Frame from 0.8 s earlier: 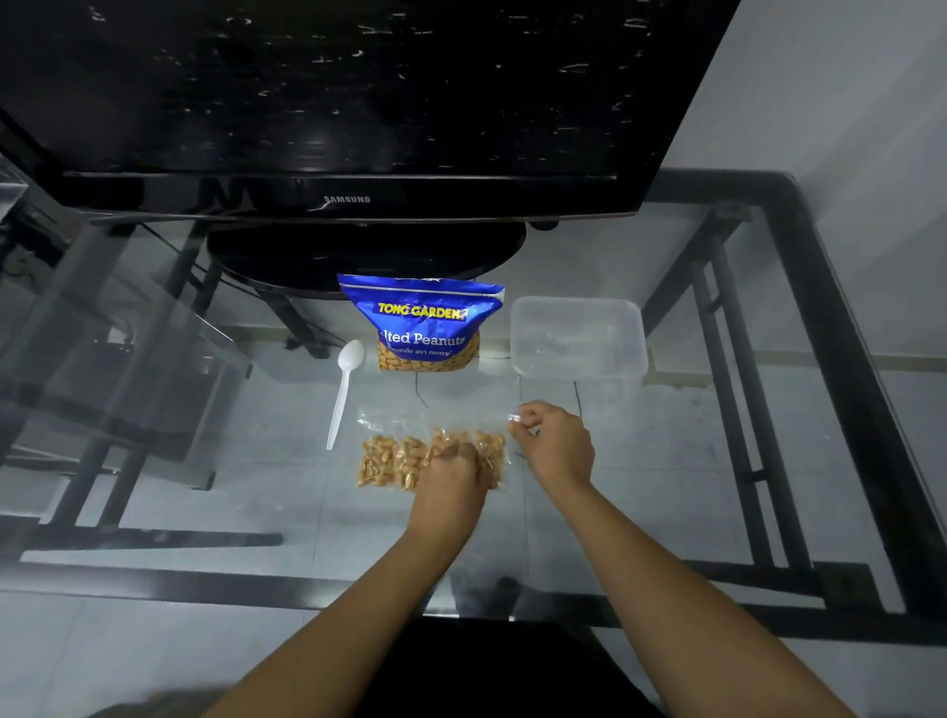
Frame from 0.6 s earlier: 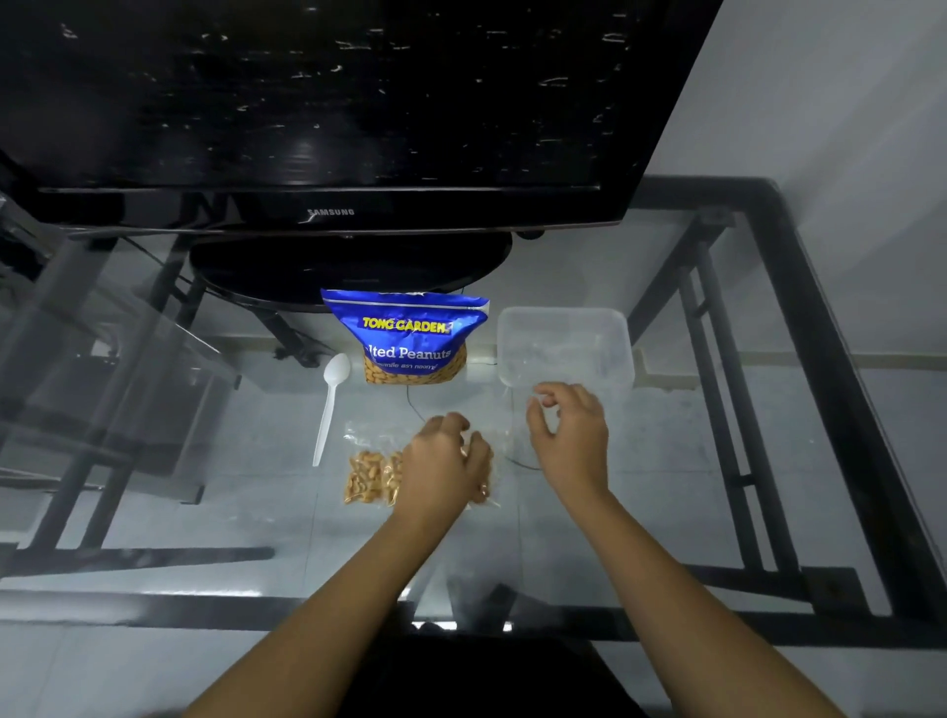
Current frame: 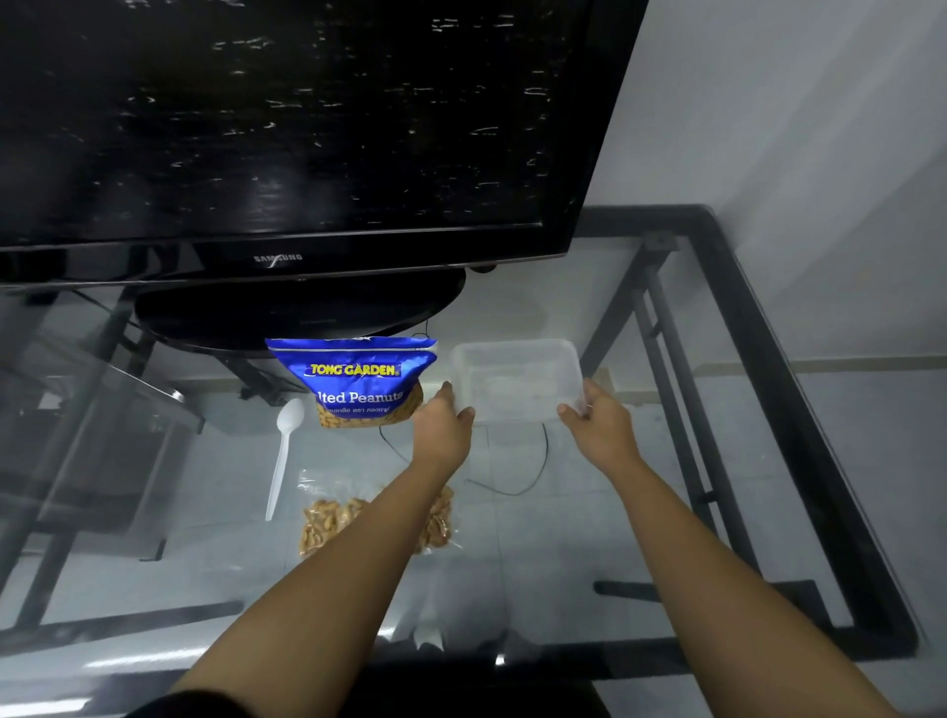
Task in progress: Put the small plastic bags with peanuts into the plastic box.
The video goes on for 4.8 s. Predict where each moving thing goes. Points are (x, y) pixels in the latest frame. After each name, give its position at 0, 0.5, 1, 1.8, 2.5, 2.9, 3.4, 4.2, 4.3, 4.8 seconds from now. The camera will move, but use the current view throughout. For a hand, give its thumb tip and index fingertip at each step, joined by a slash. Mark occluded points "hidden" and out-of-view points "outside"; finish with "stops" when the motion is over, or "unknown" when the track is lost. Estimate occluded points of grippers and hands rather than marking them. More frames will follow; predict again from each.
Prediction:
clear plastic box lid: (518, 380) (567, 383) (595, 495) (565, 502) stops
pair of small clear peanut bags: (420, 520) (420, 520) (420, 520) (421, 515) (416, 517) (427, 515) (515, 375) (509, 401) (502, 400) (512, 405)
left hand: (466, 406)/(446, 392) (496, 397)/(487, 369) (522, 507)/(514, 484) (414, 512)/(399, 485) (398, 513)/(383, 509) (405, 511)/(391, 502) (492, 370)/(487, 364) (463, 402)/(471, 385) (454, 422)/(460, 409) (312, 529)/(289, 521)
right hand: (561, 406)/(570, 386) (619, 430)/(643, 397) (658, 504)/(661, 469) (527, 500)/(515, 489) (434, 531)/(440, 494) (439, 529)/(438, 491) (540, 376)/(543, 342) (539, 393)/(538, 372) (530, 391)/(526, 375) (346, 542)/(367, 501)

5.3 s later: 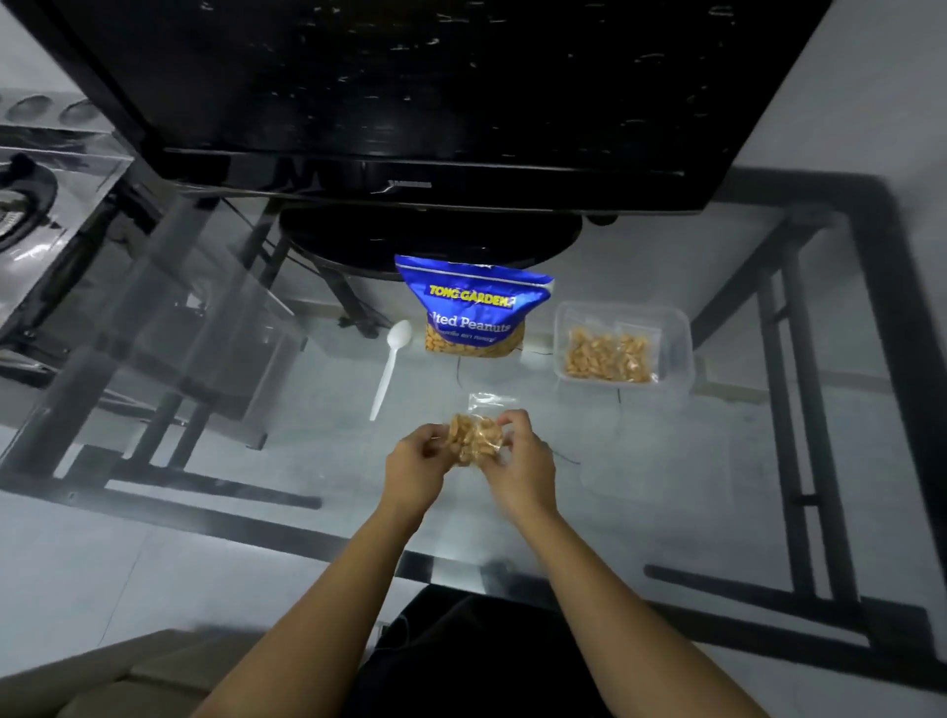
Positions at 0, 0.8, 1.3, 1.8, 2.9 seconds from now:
clear plastic box lid: (654, 465) (654, 465) (654, 465) (654, 465) (619, 342)
pair of small clear peanut bags: (472, 435) (623, 356) (627, 355) (616, 353) (616, 353)
left hand: (459, 446)/(461, 437) (598, 352)/(595, 329) (599, 356)/(599, 330) (604, 473)/(583, 429) (551, 362)/(547, 326)
right hand: (479, 451)/(496, 422) (659, 355)/(659, 328) (678, 365)/(674, 348) (672, 496)/(704, 453) (682, 383)/(691, 340)

